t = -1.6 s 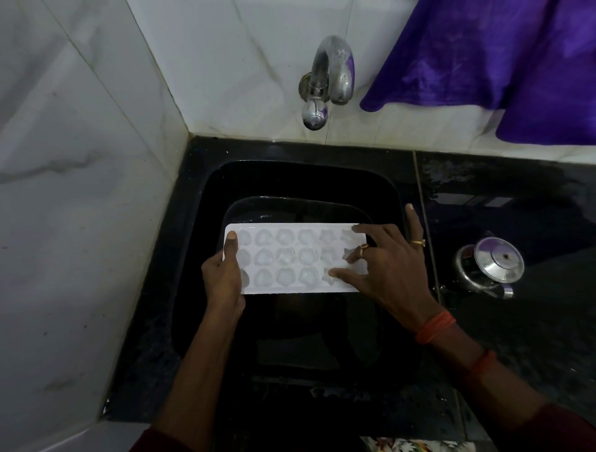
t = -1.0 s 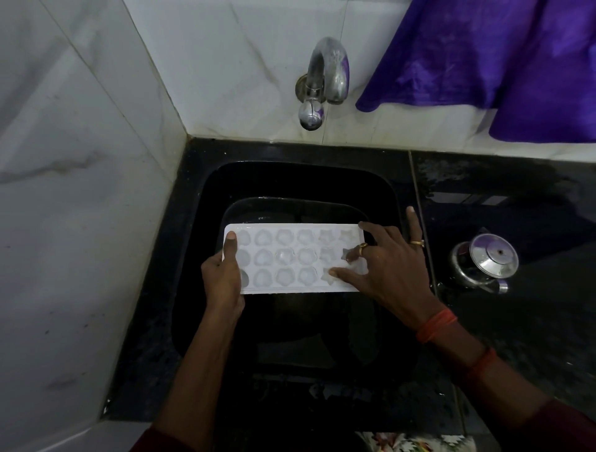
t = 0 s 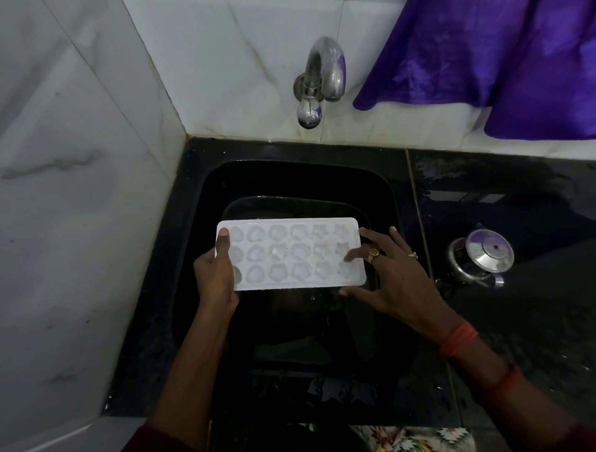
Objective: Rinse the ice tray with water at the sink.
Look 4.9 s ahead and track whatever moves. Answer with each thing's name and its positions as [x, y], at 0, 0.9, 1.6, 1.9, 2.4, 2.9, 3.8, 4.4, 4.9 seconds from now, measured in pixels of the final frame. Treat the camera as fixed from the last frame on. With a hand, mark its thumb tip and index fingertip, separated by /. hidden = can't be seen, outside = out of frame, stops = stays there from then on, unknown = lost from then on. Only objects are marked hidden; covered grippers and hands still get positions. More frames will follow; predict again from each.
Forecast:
left hand: [226, 228]/[239, 245] [234, 225]/[246, 243] [231, 224]/[244, 236] [232, 220]/[244, 234] [232, 223]/[244, 235] [229, 220]/[242, 235] [232, 217]/[244, 235] [232, 219]/[243, 235] [233, 221]/[243, 243]
right hand: [340, 296]/[347, 259] [348, 287]/[351, 268] [348, 281]/[345, 259] [348, 279]/[345, 258] [345, 280]/[342, 260] [345, 280]/[344, 262] [349, 282]/[353, 263] [348, 283]/[347, 257] [340, 289]/[337, 264]

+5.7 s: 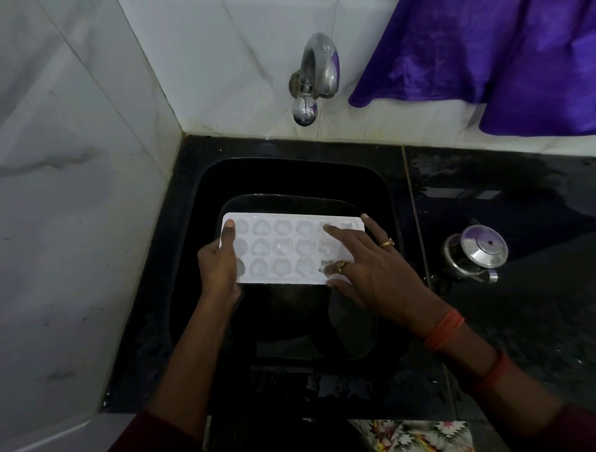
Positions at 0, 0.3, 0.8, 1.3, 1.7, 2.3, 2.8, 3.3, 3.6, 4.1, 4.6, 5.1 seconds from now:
right hand: [329, 285]/[328, 271] [336, 288]/[334, 274] [331, 283]/[331, 274] [331, 288]/[329, 276] [329, 288]/[324, 271] [329, 288]/[329, 271] [327, 286]/[329, 269] [327, 285]/[326, 271] [321, 266]/[326, 252] [326, 260]/[328, 253] stops

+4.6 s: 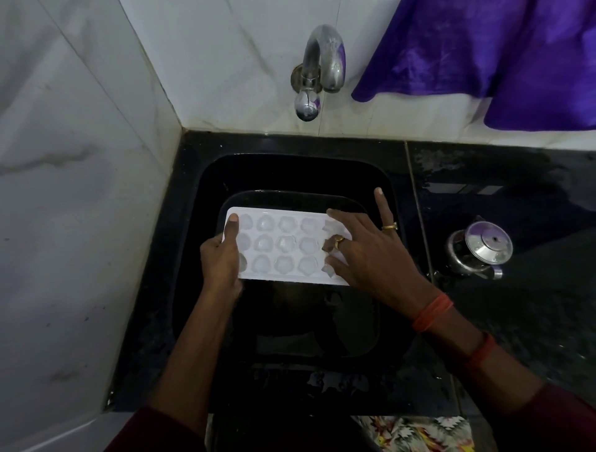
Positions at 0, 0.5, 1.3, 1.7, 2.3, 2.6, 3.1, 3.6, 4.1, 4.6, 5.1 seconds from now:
right hand: [331, 256]/[336, 248] [329, 255]/[334, 246] [330, 262]/[336, 248] [333, 262]/[339, 248] [329, 256]/[338, 245] [334, 265]/[338, 252] [332, 265]/[337, 255] [332, 267]/[340, 255] [329, 265]/[336, 251] [329, 242]/[334, 236] [327, 238]/[329, 234]

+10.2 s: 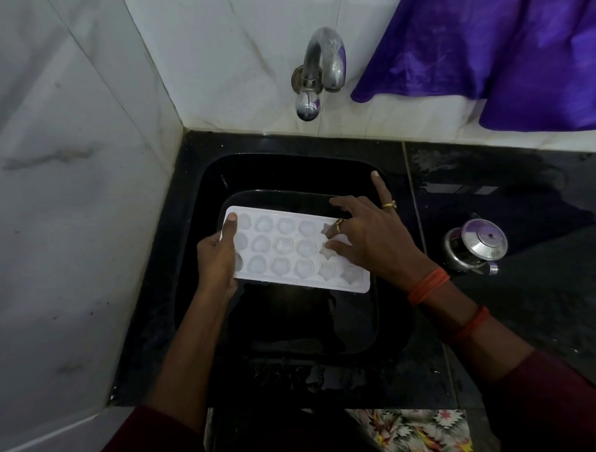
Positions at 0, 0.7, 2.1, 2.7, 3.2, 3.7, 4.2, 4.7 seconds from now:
right hand: [327, 242]/[329, 234] [317, 238]/[311, 229] [317, 243]/[308, 233] [319, 243]/[309, 232] [319, 243]/[313, 231] [316, 241]/[305, 226] [320, 245]/[319, 226] [312, 253]/[310, 247]

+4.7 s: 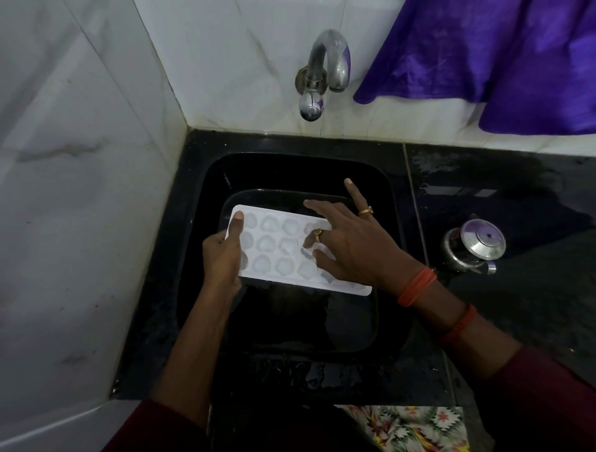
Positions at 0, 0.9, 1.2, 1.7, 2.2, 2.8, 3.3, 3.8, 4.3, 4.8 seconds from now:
right hand: [314, 250]/[312, 244] [316, 258]/[310, 252] [317, 259]/[312, 256] [319, 260]/[310, 253] [319, 261]/[310, 251] [324, 254]/[316, 250] [322, 247]/[330, 250] [320, 246]/[318, 241] [329, 247]/[330, 236] [319, 259]/[320, 256]

